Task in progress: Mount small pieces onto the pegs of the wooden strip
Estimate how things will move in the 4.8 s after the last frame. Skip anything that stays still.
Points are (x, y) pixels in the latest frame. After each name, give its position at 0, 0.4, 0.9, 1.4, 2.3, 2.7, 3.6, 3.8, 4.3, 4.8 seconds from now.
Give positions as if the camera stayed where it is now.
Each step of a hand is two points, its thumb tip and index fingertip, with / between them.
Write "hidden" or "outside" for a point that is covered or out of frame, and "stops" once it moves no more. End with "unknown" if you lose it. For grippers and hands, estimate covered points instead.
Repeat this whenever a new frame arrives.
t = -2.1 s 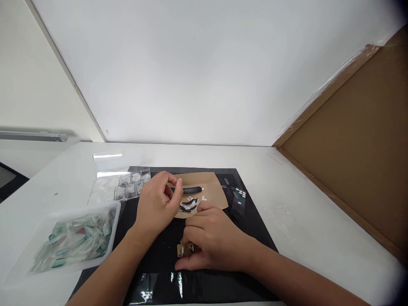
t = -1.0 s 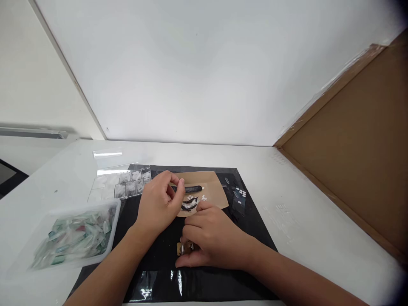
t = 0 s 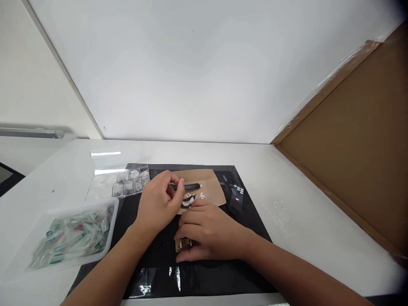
clear nail tip: hidden (196, 214) (200, 199) (201, 199) (201, 199) (201, 198) (201, 196) (201, 196) (202, 195) (203, 192)
left hand: (182, 181)/(178, 189) (186, 200)/(179, 204) (185, 242)/(188, 247) (187, 241)/(195, 243) (190, 247)/(193, 251) (191, 249)/(192, 251) (195, 245)/(201, 241) (201, 245)/(206, 248) (203, 243)/(205, 248) (203, 254)/(210, 241)
right hand: (175, 262)/(179, 239) (191, 230)/(194, 209) (197, 208)/(200, 193) (196, 208)/(200, 195) (195, 209)/(201, 196) (196, 208)/(201, 194) (197, 207)/(201, 194) (196, 208)/(201, 194) (197, 206)/(200, 192) (200, 201)/(201, 189)

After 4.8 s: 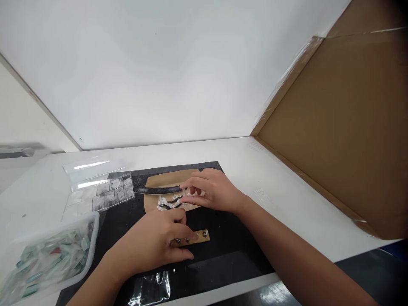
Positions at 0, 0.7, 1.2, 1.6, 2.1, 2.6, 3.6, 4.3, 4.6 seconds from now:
left hand: (189, 254)/(195, 240) (196, 247)/(202, 239) (201, 245)/(214, 236) (200, 241)/(211, 235) (200, 239)/(194, 244) (193, 240)/(193, 242) (185, 250)/(182, 238) (180, 238)/(185, 234) (185, 245)/(183, 233)

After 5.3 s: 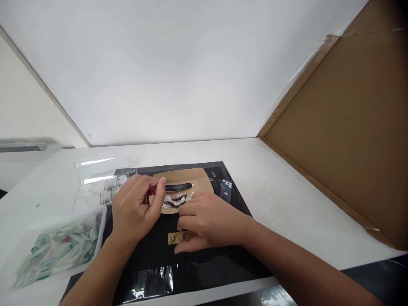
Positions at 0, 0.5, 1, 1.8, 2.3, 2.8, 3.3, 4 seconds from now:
clear nail tip: hidden hidden hidden (178, 224) (173, 237) (172, 248) (183, 219) (183, 219)
left hand: (162, 181)/(159, 193) (163, 182)/(161, 194) (166, 184)/(164, 194) (167, 185)/(165, 195) (167, 185)/(166, 195) (168, 186)/(165, 197) (172, 188)/(172, 198) (179, 196)/(176, 199)
right hand: (175, 254)/(188, 229) (177, 253)/(192, 231) (171, 257)/(182, 228) (173, 242)/(178, 222) (174, 252)/(168, 235) (169, 264)/(168, 242) (194, 187)/(194, 178) (225, 164)/(224, 164)

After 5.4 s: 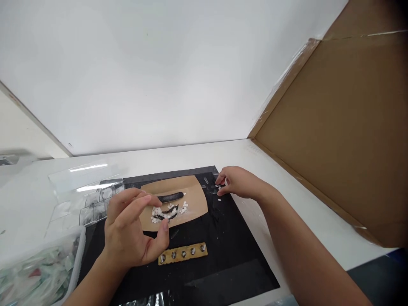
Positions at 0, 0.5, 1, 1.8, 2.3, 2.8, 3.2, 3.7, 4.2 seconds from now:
clear sheet of white adhesive tabs: (220, 189) (217, 191) (220, 189) (184, 208) (179, 203) (173, 203) (172, 205) (173, 205) (174, 209)
left hand: (158, 215)/(155, 193) (157, 213)/(153, 190) (160, 217)/(159, 197) (171, 210)/(175, 197) (169, 208)/(174, 209) (166, 209)/(164, 204) (166, 208)/(166, 204) (170, 208)/(175, 204) (170, 210)/(176, 207)
right hand: (218, 194)/(217, 187) (218, 194)/(218, 191) (219, 190)/(223, 187) (182, 217)/(192, 201) (177, 218)/(184, 195) (178, 202)/(185, 190) (178, 206)/(186, 194) (179, 208)/(185, 198) (180, 211)/(184, 203)

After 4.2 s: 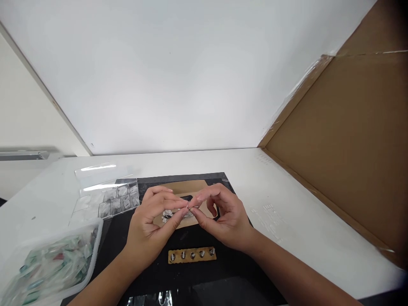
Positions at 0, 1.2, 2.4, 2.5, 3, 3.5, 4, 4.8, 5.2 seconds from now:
clear sheet of white adhesive tabs: (189, 207) (230, 187) (229, 190) stops
small white adhesive tab: (187, 207) (186, 206) (188, 213) (188, 214) (192, 211) (174, 253) (172, 257) stops
left hand: (184, 209)/(190, 206) (182, 208)/(187, 207) (183, 216)/(189, 212) (183, 216)/(190, 213) (179, 221)/(189, 212) (170, 266)/(171, 246) (169, 259)/(172, 259) stops
right hand: (193, 210)/(198, 203) (231, 182)/(230, 181) (193, 215)/(190, 213) (194, 215)/(191, 214) (197, 217)/(195, 219) (179, 253)/(181, 256) (177, 253)/(179, 256) stops

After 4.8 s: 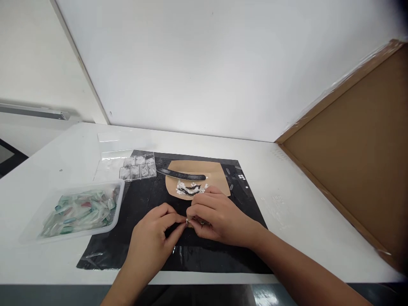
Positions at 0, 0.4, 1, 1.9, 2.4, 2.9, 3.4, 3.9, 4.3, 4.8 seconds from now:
small white adhesive tab: (187, 220) (187, 220) (187, 220) (187, 221) (187, 221) (186, 221) (186, 221) (186, 221) (185, 220) (213, 172)
small metal peg: hidden hidden hidden hidden hidden hidden hidden hidden (185, 221) (212, 174)
left hand: (183, 222)/(187, 223) (183, 221)/(187, 222) (183, 221)/(187, 222) (183, 221)/(187, 223) (183, 220)/(186, 223) (183, 221)/(186, 224) (183, 221)/(184, 227) (183, 221)/(186, 223) (182, 221)/(187, 222) (209, 178)/(212, 178)
right hand: (192, 216)/(193, 219) (193, 215)/(194, 220) (193, 215)/(195, 219) (191, 222)/(195, 223) (190, 223)/(193, 220) (189, 222)/(189, 219) (190, 215)/(188, 220) (191, 218)/(189, 219) (192, 224)/(191, 217) (205, 190)/(201, 178)

